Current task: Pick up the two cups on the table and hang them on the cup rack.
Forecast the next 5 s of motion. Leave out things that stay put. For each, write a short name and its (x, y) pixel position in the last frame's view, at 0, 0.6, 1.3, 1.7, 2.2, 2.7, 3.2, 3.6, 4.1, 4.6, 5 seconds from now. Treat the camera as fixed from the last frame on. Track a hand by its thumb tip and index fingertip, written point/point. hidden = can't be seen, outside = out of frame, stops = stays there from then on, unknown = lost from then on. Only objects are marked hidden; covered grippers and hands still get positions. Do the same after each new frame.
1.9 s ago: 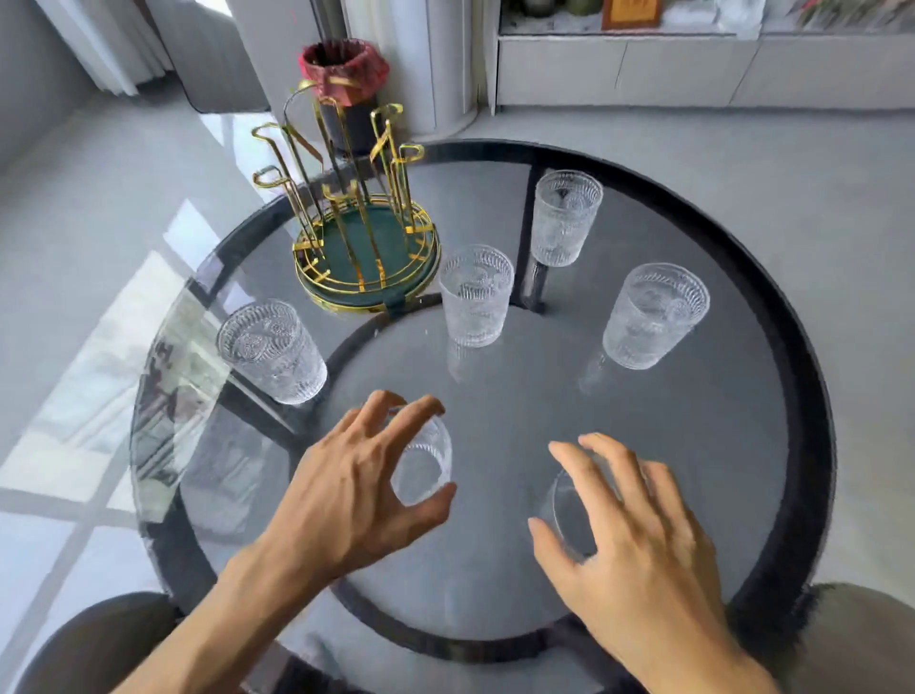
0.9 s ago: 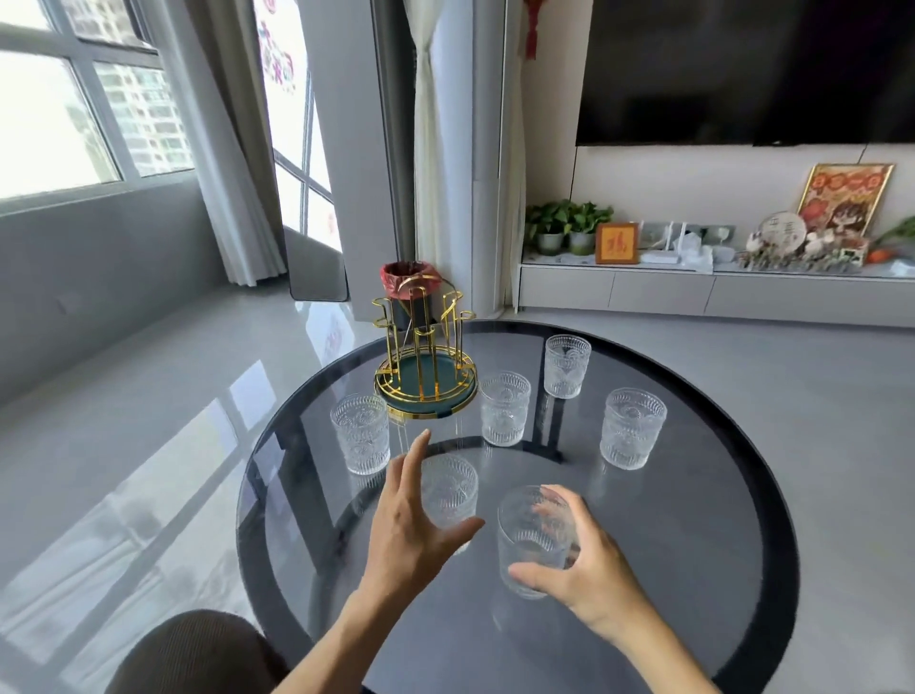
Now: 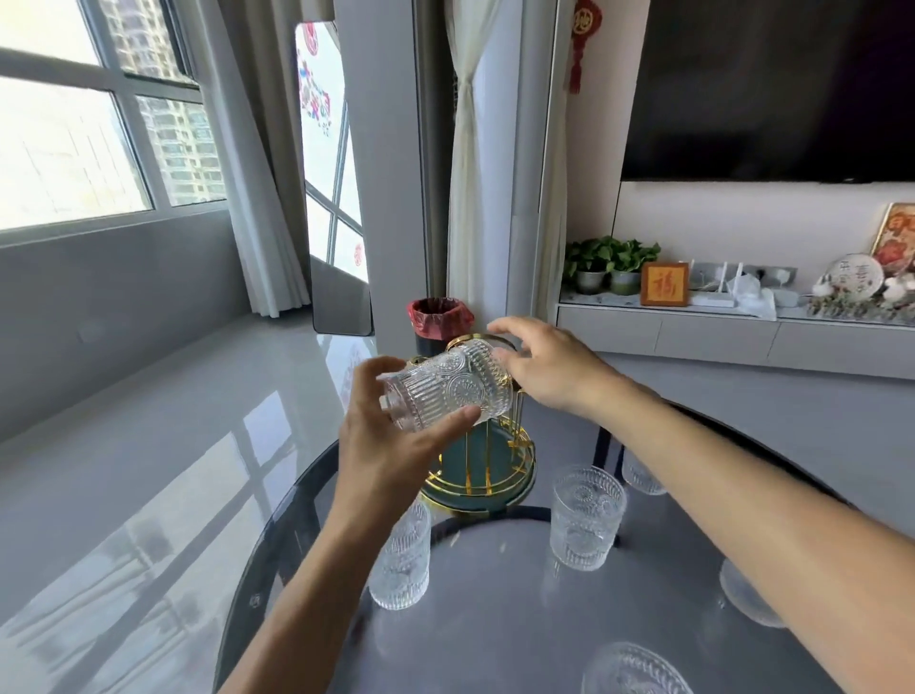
clear ribbed glass cup: (448, 389) (467, 412) (484, 443) (475, 438) stops
clear ribbed glass cup: (586, 517) (586, 517) (586, 517) (586, 517) (586, 517) (620, 472) (598, 370) (556, 365) (535, 418) stops
left hand: (485, 418)/(419, 362) (495, 436)/(462, 360) (499, 455)/(489, 395) (521, 470)/(514, 403) (634, 525)/(574, 458) (646, 516)/(598, 427) (498, 369)/(502, 335) (472, 363)/(479, 331) (479, 356)/(477, 321) (418, 380)/(394, 334) (417, 555)/(360, 461)
right hand: (492, 345)/(485, 324) (462, 326)/(470, 358) (467, 329)/(473, 349) (575, 415)/(560, 387) (686, 551)/(677, 589) (652, 479)/(612, 496) (592, 346)/(620, 345) (532, 371)/(558, 321) (515, 429)/(530, 380) (543, 443)/(575, 377) (510, 477)/(512, 426)

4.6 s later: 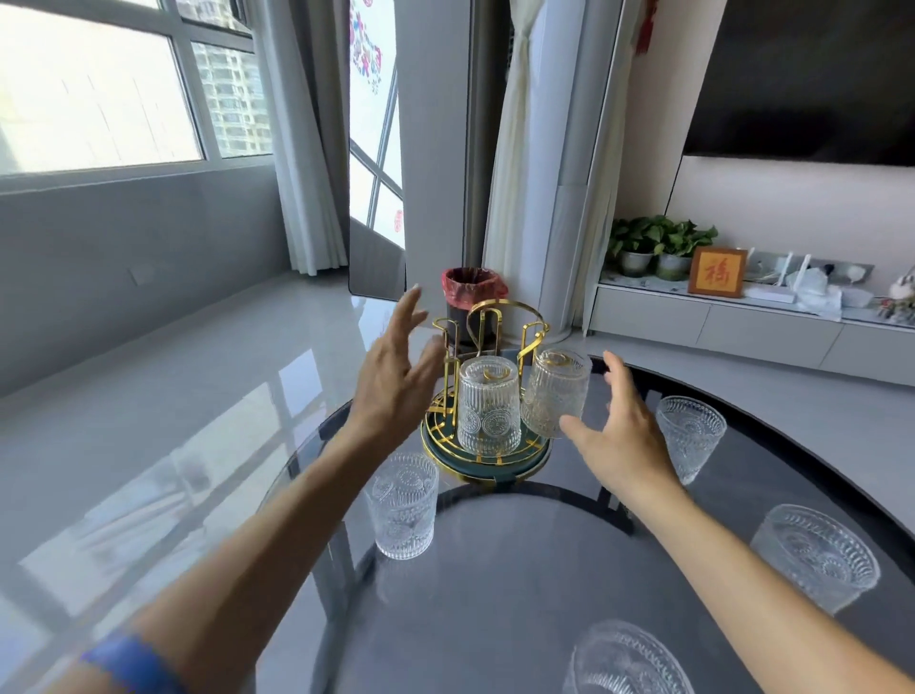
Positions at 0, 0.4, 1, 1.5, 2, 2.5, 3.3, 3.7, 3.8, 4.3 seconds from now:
clear ribbed glass cup: (402, 505) (402, 505) (437, 490) (429, 449) (389, 325) (413, 334) (431, 381) stops
left hand: (437, 338)/(418, 289) (420, 511)/(373, 414) (457, 551)/(418, 475) (436, 477)/(411, 411) (394, 322)/(355, 305) (438, 341)/(396, 296) (452, 408)/(415, 344) (492, 447)/(455, 362) (570, 517)/(529, 419) outside/(661, 586)
right hand: (562, 417)/(604, 352) (520, 443)/(529, 392) (453, 505)/(482, 428) (464, 387)/(468, 390) (514, 305)/(491, 303) (486, 291)/(489, 303) (486, 313)/(492, 296) (578, 445)/(570, 406) (624, 496)/(605, 459) (672, 626)/(631, 644)

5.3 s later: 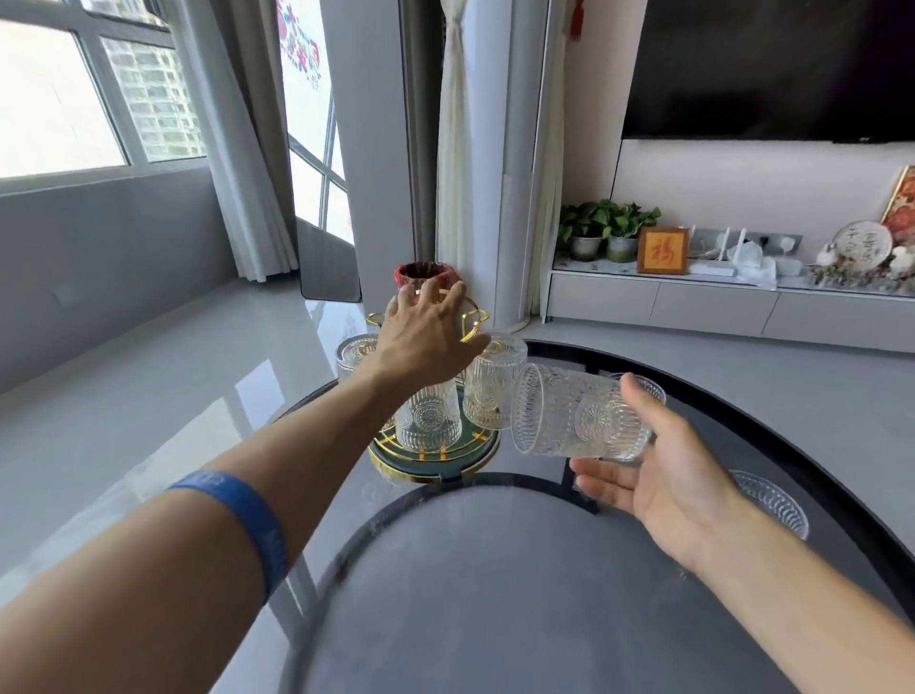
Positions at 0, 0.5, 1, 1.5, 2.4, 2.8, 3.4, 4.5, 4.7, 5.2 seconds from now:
clear ribbed glass cup: (579, 414) (576, 335) (507, 307) (494, 340) stops
clear ribbed glass cup: (765, 508) (765, 508) (765, 508) (765, 508) (765, 508) (765, 508) (578, 544) (287, 365) (313, 267) (369, 300)
left hand: (487, 333)/(459, 289) (467, 341)/(463, 295) (449, 338)/(453, 290) (446, 337)/(452, 291) (621, 488)/(597, 421) (610, 493)/(592, 462) (507, 484)/(522, 480) (256, 358)/(269, 362) (289, 246)/(271, 265) (396, 300)/(352, 262)
right hand: (613, 379)/(598, 394) (608, 292)/(623, 309) (486, 304)/(507, 272) (482, 352)/(480, 326) (642, 530)/(636, 490) (717, 538)/(776, 463) (572, 580)/(582, 483) (413, 299)/(430, 308) (423, 305)/(428, 310) (426, 309)/(429, 309)

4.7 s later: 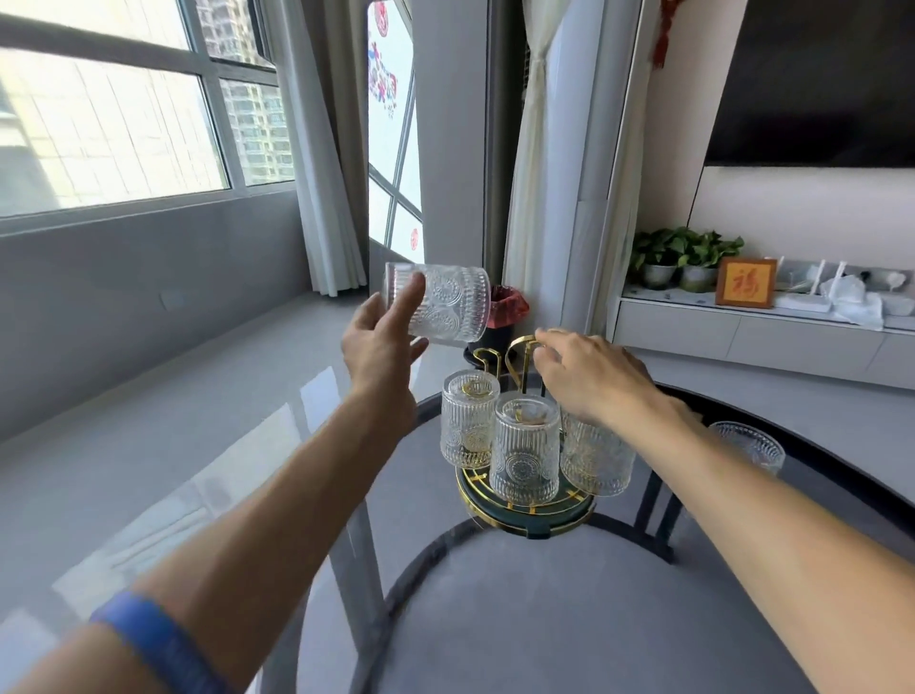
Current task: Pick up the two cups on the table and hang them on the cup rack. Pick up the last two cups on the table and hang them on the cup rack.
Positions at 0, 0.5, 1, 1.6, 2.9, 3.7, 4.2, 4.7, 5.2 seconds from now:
clear ribbed glass cup: (436, 302) (472, 331) (482, 366) hidden (480, 362) (480, 362) hidden hidden hidden
clear ribbed glass cup: (745, 452) (745, 452) (745, 452) (745, 452) (757, 502) (772, 490) (662, 295) (543, 320) (543, 359)
left hand: (422, 283)/(392, 297) (501, 333)/(456, 294) (506, 378)/(484, 359) (566, 400)/(560, 331) (802, 523)/(742, 445) (808, 548)/(725, 410) (548, 359)/(515, 315) (539, 349)/(524, 332) (531, 345)/(526, 341)
right hand: (540, 344)/(538, 346) (542, 348)/(538, 345) (536, 340)/(533, 337) (683, 425)/(681, 386) (802, 553)/(790, 541) (829, 461)/(760, 455) (661, 269)/(724, 256) (529, 322)/(554, 291) (523, 373)/(532, 350)

